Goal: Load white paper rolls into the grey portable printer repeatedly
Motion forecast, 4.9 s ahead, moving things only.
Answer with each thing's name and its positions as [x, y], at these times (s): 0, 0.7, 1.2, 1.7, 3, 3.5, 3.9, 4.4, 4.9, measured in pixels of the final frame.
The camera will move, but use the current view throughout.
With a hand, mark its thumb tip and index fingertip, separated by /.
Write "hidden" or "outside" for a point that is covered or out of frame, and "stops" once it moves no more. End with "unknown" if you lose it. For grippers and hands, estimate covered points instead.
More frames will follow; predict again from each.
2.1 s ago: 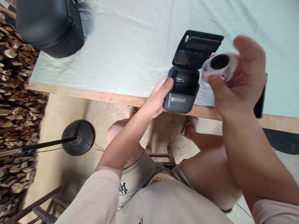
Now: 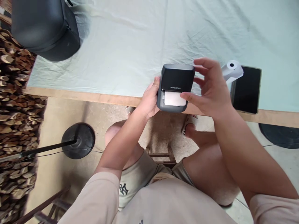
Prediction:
grey portable printer: [176, 89] [179, 94] [174, 87] [177, 88] [176, 91] [181, 89] [174, 90] [175, 91] [180, 89]
white paper roll with wide black core: [174, 98] [184, 91] [224, 68] [208, 75] stops
white paper roll with narrow core: [231, 70] [231, 70] [231, 71] [231, 72] [181, 84] [179, 96] [171, 103] [173, 103] [178, 95]
left hand: [158, 73]/[171, 74] [175, 79]/[181, 77] [162, 74]/[169, 71] [163, 74]/[170, 72] [164, 74]/[170, 73] [179, 94]/[174, 74] [167, 81]/[171, 76] [158, 73]/[171, 79] [160, 71]/[176, 73]
right hand: [180, 96]/[192, 65] [182, 93]/[182, 80] [214, 68]/[217, 63] [215, 77]/[225, 52] [185, 83]/[179, 86] [213, 71]/[222, 45] unknown

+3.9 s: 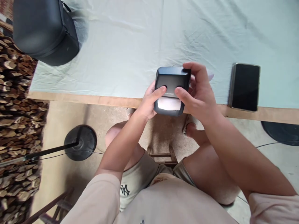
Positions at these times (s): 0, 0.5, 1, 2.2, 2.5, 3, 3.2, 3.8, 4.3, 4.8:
grey portable printer: [171, 91] [173, 91] [178, 89] [171, 86] [172, 87] [174, 88] [173, 88] [173, 89] [173, 89] [175, 90]
white paper roll with wide black core: [210, 78] [210, 78] [210, 78] [210, 78] [210, 78] [210, 78] [198, 74] [206, 66] [210, 63] [182, 78]
white paper roll with narrow core: [169, 103] [172, 104] [176, 95] [246, 51] [255, 60] [219, 73] [228, 67] stops
left hand: [164, 83]/[168, 77] [155, 75]/[169, 79] [157, 72]/[173, 74] [156, 71]/[174, 78] [158, 72]/[174, 75] [157, 72]/[174, 75] [158, 73]/[173, 74] [159, 73]/[174, 76] [158, 73]/[173, 76] [164, 76]/[172, 76]

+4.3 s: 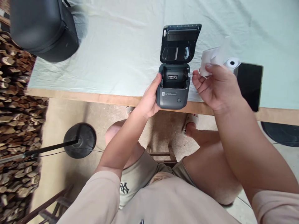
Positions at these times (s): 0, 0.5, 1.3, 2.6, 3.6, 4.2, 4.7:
white paper roll with wide black core: [213, 61] [184, 76] [176, 88] [175, 102] [182, 91] [207, 76] [196, 80]
left hand: [159, 71]/[174, 74] [165, 74]/[173, 75] [174, 89]/[171, 77] [160, 75]/[170, 81] [175, 84]/[178, 80] [162, 74]/[178, 80] [163, 74]/[177, 82]
right hand: [203, 66]/[200, 61] [186, 84]/[188, 71] [193, 94]/[183, 87] [181, 92]/[185, 62] [183, 94]/[182, 79] [196, 83]/[206, 73] [190, 90]/[194, 76]

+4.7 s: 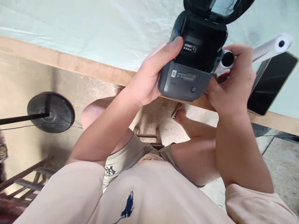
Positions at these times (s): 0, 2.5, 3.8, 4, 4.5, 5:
grey portable printer: [192, 60] [188, 64] [198, 71] [192, 66] [196, 68] [200, 82]
white paper roll with wide black core: [225, 62] hidden [235, 55] stops
white paper roll with narrow core: [272, 47] [234, 44] [186, 93] [172, 94] [179, 91] [180, 105]
left hand: [180, 36]/[200, 60] [185, 40]/[187, 49] [184, 90]/[192, 37] [183, 54]/[194, 34] [169, 38]/[199, 47] [184, 38]/[210, 54]
right hand: [203, 76]/[218, 56] [213, 48]/[242, 27] unknown

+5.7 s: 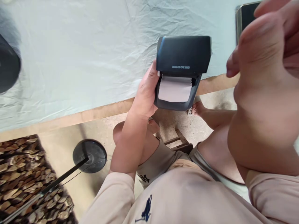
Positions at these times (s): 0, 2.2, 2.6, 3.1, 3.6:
grey portable printer: [180, 75] [169, 69] [169, 69] [169, 68] [179, 74]
white paper roll with wide black core: [199, 46] [199, 46] [199, 46] [200, 55] [223, 40]
white paper roll with narrow core: [175, 88] [229, 36] hidden hidden hidden
left hand: [156, 63]/[170, 62] [145, 55]/[174, 53] [143, 52]/[171, 55] [143, 53]/[171, 59] [155, 55]/[171, 60]

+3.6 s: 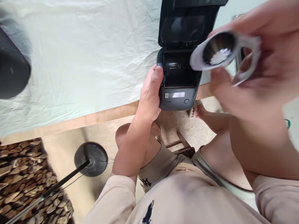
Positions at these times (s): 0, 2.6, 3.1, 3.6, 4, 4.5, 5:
grey portable printer: [179, 80] [181, 84] [182, 87] [158, 72] [154, 69] [158, 72] [172, 82]
white paper roll with wide black core: [220, 53] [182, 82] [195, 70] [211, 55] [190, 68] [190, 68] hidden
white paper roll with narrow core: hidden hidden hidden hidden [214, 54] [226, 42] [192, 70]
left hand: [157, 62]/[172, 67] [163, 67]/[177, 76] [174, 69]/[184, 68] [127, 63]/[154, 53] [123, 64]/[153, 52] [129, 64]/[155, 60] [160, 66]/[174, 61]

